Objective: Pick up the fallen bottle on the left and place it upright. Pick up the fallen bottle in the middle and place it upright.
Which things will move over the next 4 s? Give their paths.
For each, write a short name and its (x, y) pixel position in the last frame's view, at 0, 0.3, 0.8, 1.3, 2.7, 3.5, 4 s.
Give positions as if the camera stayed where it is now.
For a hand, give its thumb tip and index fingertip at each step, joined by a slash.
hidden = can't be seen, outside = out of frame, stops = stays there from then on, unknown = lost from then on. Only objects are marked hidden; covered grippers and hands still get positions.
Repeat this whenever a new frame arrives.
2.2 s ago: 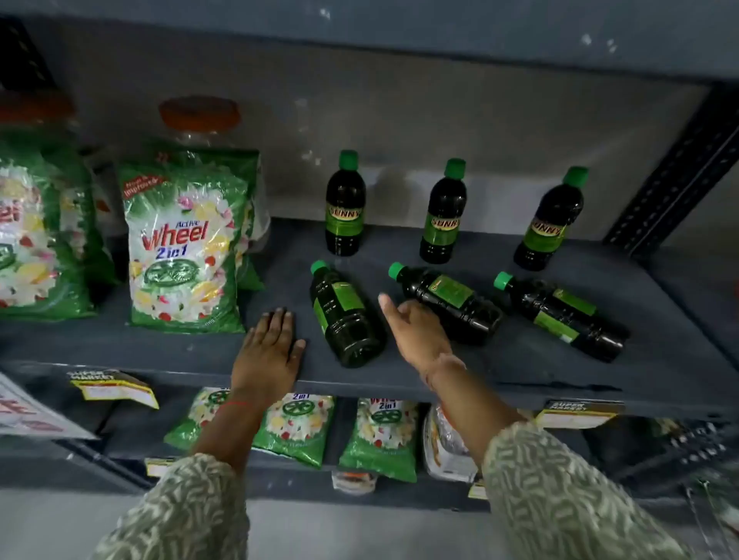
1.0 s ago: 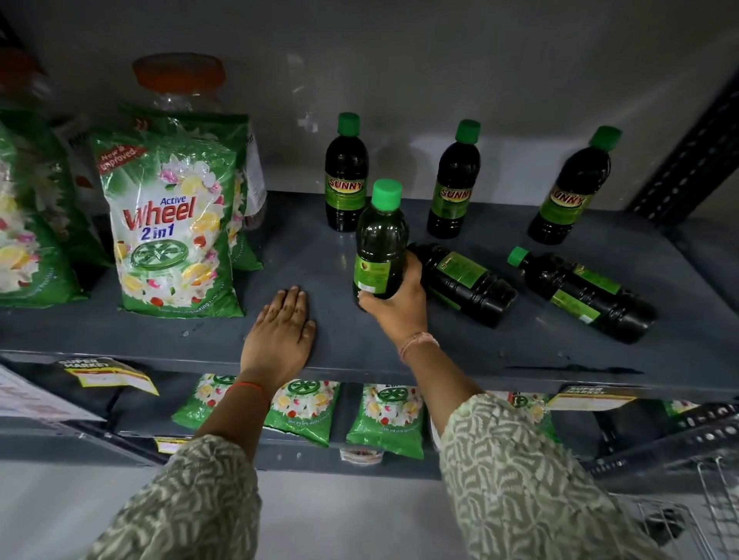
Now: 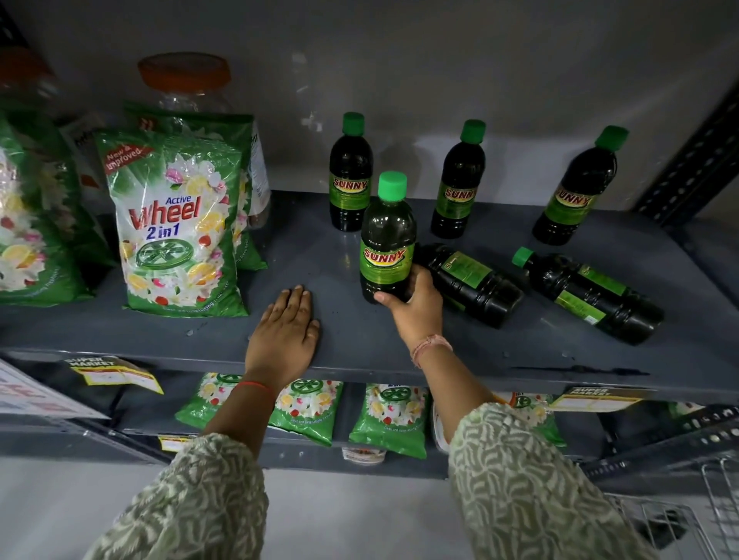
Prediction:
dark Sunny bottle with green cap: (388, 241) (386, 241) (387, 240) (395, 290) stops
dark Sunny bottle with green cap: (468, 283) (468, 283) (468, 283) (468, 283) (476, 249) (470, 247) (465, 248)
left hand: (312, 316)/(303, 285) (312, 316)/(303, 285) (311, 317)/(303, 286) (313, 317)/(303, 287) (337, 314)/(327, 283) stops
right hand: (375, 295)/(401, 269) (377, 294)/(404, 266) (369, 297)/(400, 266) (376, 352)/(403, 325) (447, 290)/(488, 255) (441, 301)/(482, 269) (457, 301)/(472, 265)

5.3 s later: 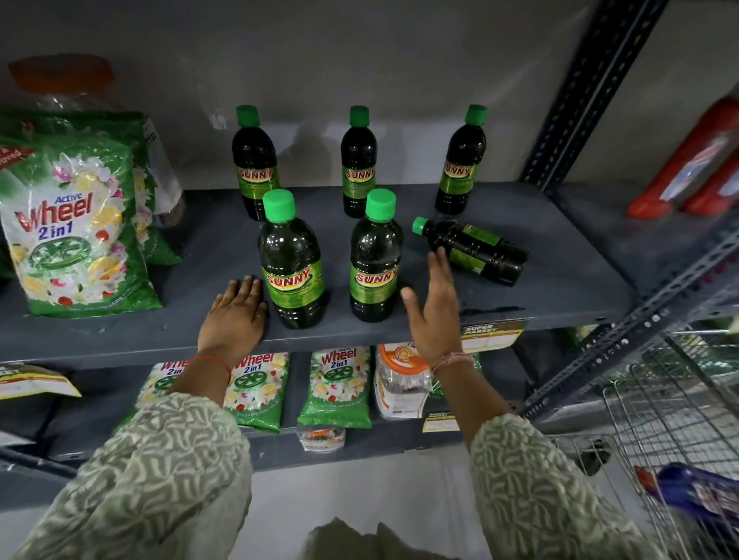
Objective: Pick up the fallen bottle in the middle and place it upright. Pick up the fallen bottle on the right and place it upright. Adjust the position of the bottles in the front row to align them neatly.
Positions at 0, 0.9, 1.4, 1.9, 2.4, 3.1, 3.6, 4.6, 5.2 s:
dark Sunny bottle with green cap: (375, 259) (375, 259) (375, 259) (375, 259) (375, 259) (375, 259) (375, 259) (388, 265) (394, 263)
dark Sunny bottle with green cap: (473, 249) (451, 214) (443, 213) (437, 214) (431, 215) (432, 217) (445, 257) (519, 259) (530, 257)
left hand: (260, 301)/(255, 276) (259, 302)/(254, 276) (259, 304)/(254, 278) (260, 302)/(255, 276) (260, 301)/(255, 275) (259, 300)/(254, 275) (251, 301)/(243, 285) (407, 318)/(366, 306) (353, 328)/(286, 316)
right hand: (401, 284)/(430, 252) (415, 234)/(471, 215) (404, 252)/(459, 226) (418, 259)/(466, 224) (419, 265)/(437, 232) (411, 270)/(439, 240) (420, 312)/(449, 282) (486, 309)/(519, 285) (422, 333)/(469, 294)

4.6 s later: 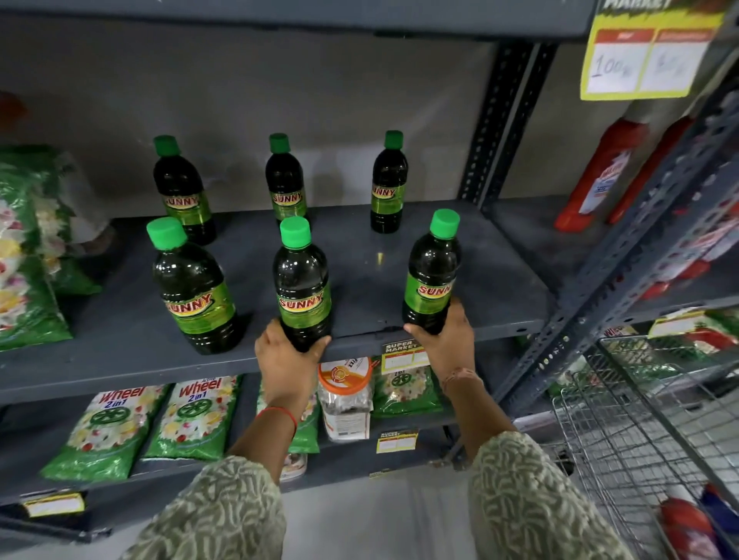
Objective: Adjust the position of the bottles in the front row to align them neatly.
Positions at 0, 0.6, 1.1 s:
dark Sunny bottle with green cap: (193, 289) (193, 289) (170, 293)
left hand: (326, 337)/(286, 327) (260, 351)/(194, 342) (218, 341)/(176, 322)
right hand: (406, 325)/(439, 301) (329, 353)/(381, 311) (293, 345)/(325, 307)

